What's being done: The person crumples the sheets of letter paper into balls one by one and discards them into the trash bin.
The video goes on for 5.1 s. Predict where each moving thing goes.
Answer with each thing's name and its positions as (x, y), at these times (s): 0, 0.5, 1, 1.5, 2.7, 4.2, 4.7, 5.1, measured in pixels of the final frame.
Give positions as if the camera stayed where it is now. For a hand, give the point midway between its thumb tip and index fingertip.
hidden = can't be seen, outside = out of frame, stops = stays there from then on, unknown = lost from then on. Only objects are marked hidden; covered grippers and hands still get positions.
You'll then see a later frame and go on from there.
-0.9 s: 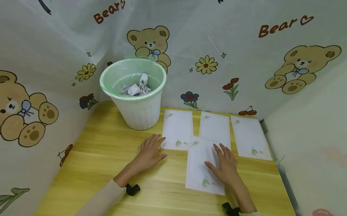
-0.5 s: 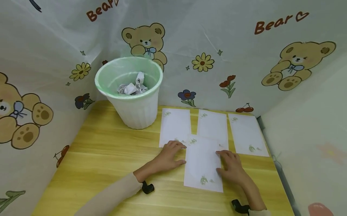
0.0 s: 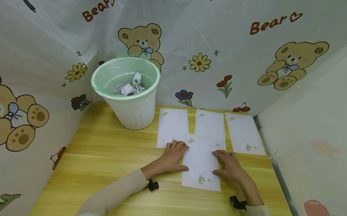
white letter paper with green print: (201, 163) (201, 162) (201, 160) (199, 149) (182, 140) (179, 144) stops
left hand: (192, 159) (192, 160) (191, 157) (188, 147) (169, 128) (168, 131) (168, 131) (171, 133)
right hand: (215, 163) (215, 164) (215, 163) (215, 152) (204, 132) (201, 138) (202, 139) (192, 139)

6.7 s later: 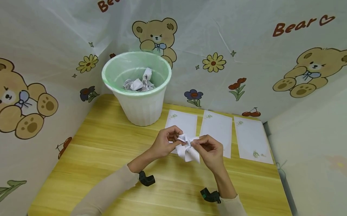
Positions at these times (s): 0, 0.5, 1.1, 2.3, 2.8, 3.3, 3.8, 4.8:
white letter paper with green print: (188, 147) (187, 143) (189, 145) (185, 143) (187, 142) (186, 144) (185, 149) (181, 143)
left hand: (186, 140) (183, 138) (186, 144) (184, 138) (183, 134) (185, 138) (186, 143) (181, 136)
right hand: (197, 145) (189, 144) (193, 143) (191, 139) (198, 137) (191, 141) (191, 148) (185, 146)

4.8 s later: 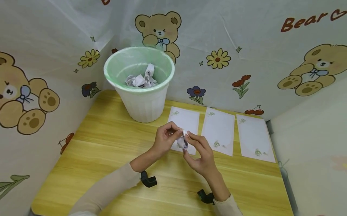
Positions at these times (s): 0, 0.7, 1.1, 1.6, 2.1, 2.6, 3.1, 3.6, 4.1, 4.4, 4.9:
left hand: (184, 134) (185, 135) (188, 138) (188, 138) (187, 140) (185, 131) (186, 135) (188, 140) (188, 143) stops
right hand: (187, 143) (190, 144) (190, 141) (192, 141) (192, 143) (191, 140) (191, 143) (193, 144) (192, 145) (194, 147) (192, 144)

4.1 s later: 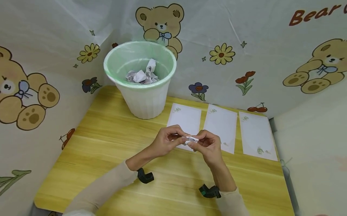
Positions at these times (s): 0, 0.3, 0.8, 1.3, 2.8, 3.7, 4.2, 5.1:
white letter paper with green print: (191, 140) (190, 142) (187, 140) (183, 138) (172, 135) (172, 136) (170, 133) (156, 99)
left hand: (190, 141) (190, 141) (187, 141) (182, 138) (172, 138) (171, 139) (169, 134) (154, 102)
right hand: (194, 143) (195, 145) (194, 141) (187, 138) (181, 65) (172, 58) stops

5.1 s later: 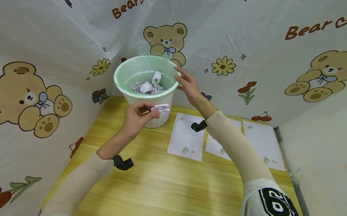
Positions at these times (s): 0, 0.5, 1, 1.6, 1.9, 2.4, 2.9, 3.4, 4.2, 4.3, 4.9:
white letter paper with green print: (162, 109) (152, 83) (149, 69) (147, 67) (145, 63) (153, 89) stops
left hand: (160, 111) (152, 84) (150, 70) (149, 67) (146, 64) (145, 64) (148, 65) (152, 72) (176, 121) (177, 125) (178, 133)
right hand: (177, 71) (178, 70) (178, 70) (178, 71) (178, 71) (178, 70) (178, 71) (183, 73) (195, 102) (195, 108) (199, 133)

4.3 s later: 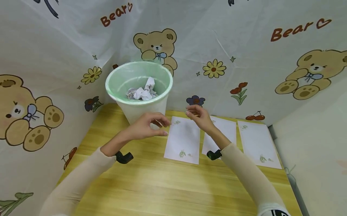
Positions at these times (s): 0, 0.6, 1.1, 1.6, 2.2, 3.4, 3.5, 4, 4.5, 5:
left hand: (171, 130) (174, 138) (176, 137) (175, 138) (175, 140) (174, 132) (174, 133) (172, 128) (172, 133) (173, 134)
right hand: (189, 111) (195, 136) (197, 139) (197, 139) (197, 140) (200, 134) (201, 135) (205, 133) (203, 140) (203, 140)

